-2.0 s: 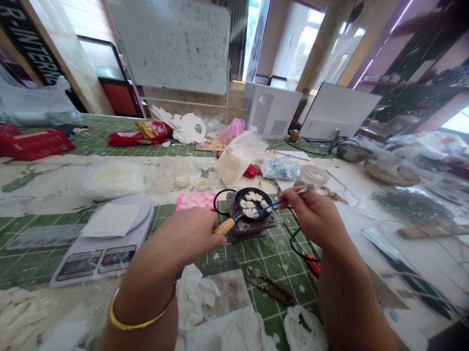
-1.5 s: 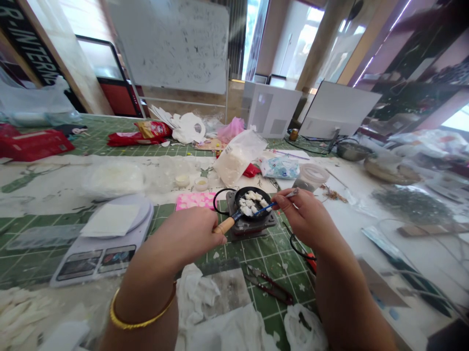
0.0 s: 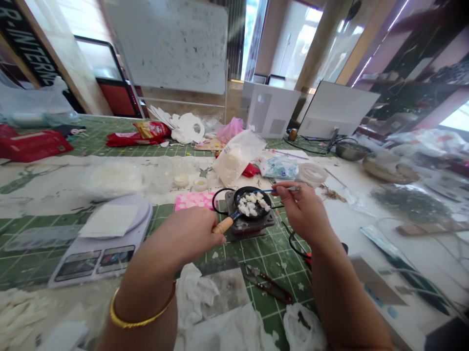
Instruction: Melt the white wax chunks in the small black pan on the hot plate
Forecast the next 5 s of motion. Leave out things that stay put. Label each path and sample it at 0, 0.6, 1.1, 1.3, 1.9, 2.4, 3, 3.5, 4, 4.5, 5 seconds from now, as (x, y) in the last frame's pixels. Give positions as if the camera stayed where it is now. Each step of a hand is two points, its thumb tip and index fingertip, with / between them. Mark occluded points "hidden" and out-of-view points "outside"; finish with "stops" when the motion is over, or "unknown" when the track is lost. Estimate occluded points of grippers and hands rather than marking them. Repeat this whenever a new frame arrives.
blue and silver stirring tool: (278, 190) (278, 195) (277, 199) (274, 199) (269, 203) (272, 201) (268, 199) (267, 203) (273, 201) (258, 210) (267, 203)
right hand: (281, 190)/(274, 191) (282, 193)/(276, 196) (280, 196)/(275, 202) (278, 197)/(271, 199) (272, 200)/(266, 201) (273, 201)/(267, 202) (272, 200)/(266, 203) (272, 201)/(265, 204) (272, 200)/(266, 204) (261, 215)/(252, 211) (267, 209)/(259, 201)

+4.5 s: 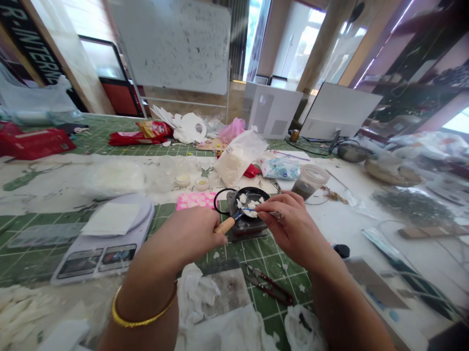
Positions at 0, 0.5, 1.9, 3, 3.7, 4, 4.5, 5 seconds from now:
blue and silver stirring tool: (261, 211) (270, 204) (274, 203) (266, 200) (268, 199) (265, 200) (278, 192) (271, 196)
right hand: (264, 215)/(255, 212) (270, 209)/(262, 201) (274, 203)/(268, 203) (272, 201)/(264, 202) (272, 201)/(264, 202) (272, 201)/(264, 201) (278, 193)/(272, 192) (275, 196)/(267, 195)

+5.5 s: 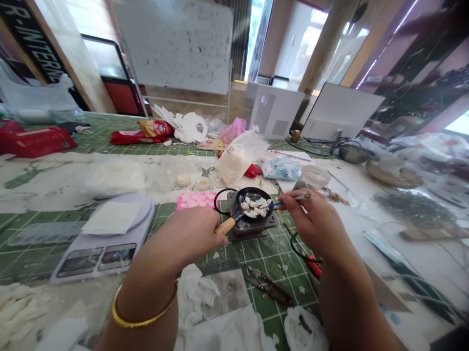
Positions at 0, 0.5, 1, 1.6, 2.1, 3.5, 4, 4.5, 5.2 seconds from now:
blue and silver stirring tool: (284, 202) (277, 203) (277, 200) (272, 201) (271, 202) (284, 194) (280, 199) (269, 206) (263, 204)
right hand: (283, 198)/(276, 201) (280, 201)/(274, 204) (278, 199)/(271, 200) (274, 201)/(266, 200) (274, 203)/(266, 201) (284, 196)/(278, 197) (283, 198)/(278, 201) (275, 205)/(267, 204) (269, 206)/(261, 202)

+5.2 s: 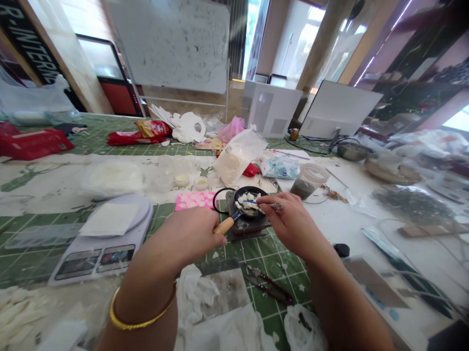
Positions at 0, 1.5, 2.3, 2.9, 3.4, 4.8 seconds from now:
blue and silver stirring tool: (262, 204) (271, 199) (275, 199) (272, 202) (273, 200) (279, 200)
right hand: (268, 205)/(259, 202) (274, 200)/(266, 199) (277, 200)/(271, 201) (273, 201)/(266, 200) (274, 202)/(268, 202) (279, 200)/(272, 201)

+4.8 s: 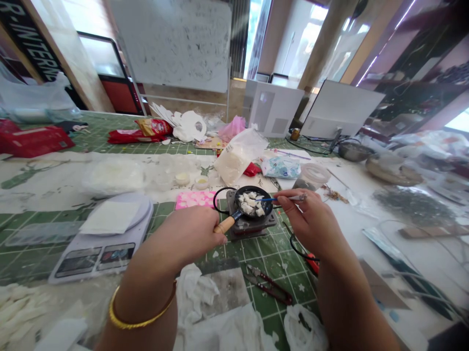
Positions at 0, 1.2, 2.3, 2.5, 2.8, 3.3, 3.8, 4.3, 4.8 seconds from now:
blue and silver stirring tool: (280, 199) (276, 199) (269, 202) (278, 198) (275, 201) (268, 203) (273, 202) (270, 199) (272, 204)

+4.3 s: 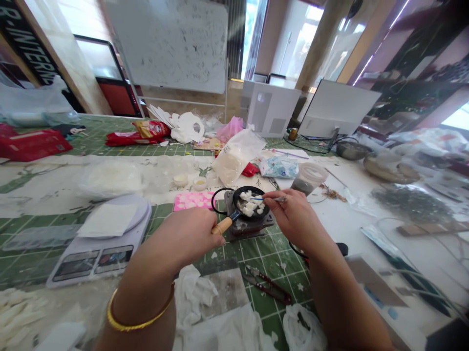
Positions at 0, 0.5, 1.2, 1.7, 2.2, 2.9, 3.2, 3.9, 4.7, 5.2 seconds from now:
blue and silver stirring tool: (267, 199) (269, 205) (266, 202) (272, 205) (268, 199) (275, 201) (276, 200) (279, 197) (268, 195) (274, 195)
left hand: (225, 238)/(209, 242) (225, 238)/(210, 242) (226, 238)/(211, 242) (226, 239)/(211, 243) (230, 234)/(210, 243) (206, 196)/(216, 194) (199, 181)/(201, 180) (229, 227)/(206, 239) (224, 241)/(209, 241) (222, 235)/(207, 240)
right hand: (270, 201)/(263, 201) (272, 203)/(264, 203) (271, 205)/(263, 204) (269, 205)/(262, 205) (271, 202)/(263, 201) (274, 200)/(267, 202) (275, 200)/(268, 204) (278, 199)/(268, 197) (274, 196)/(265, 193) (275, 196)/(267, 193)

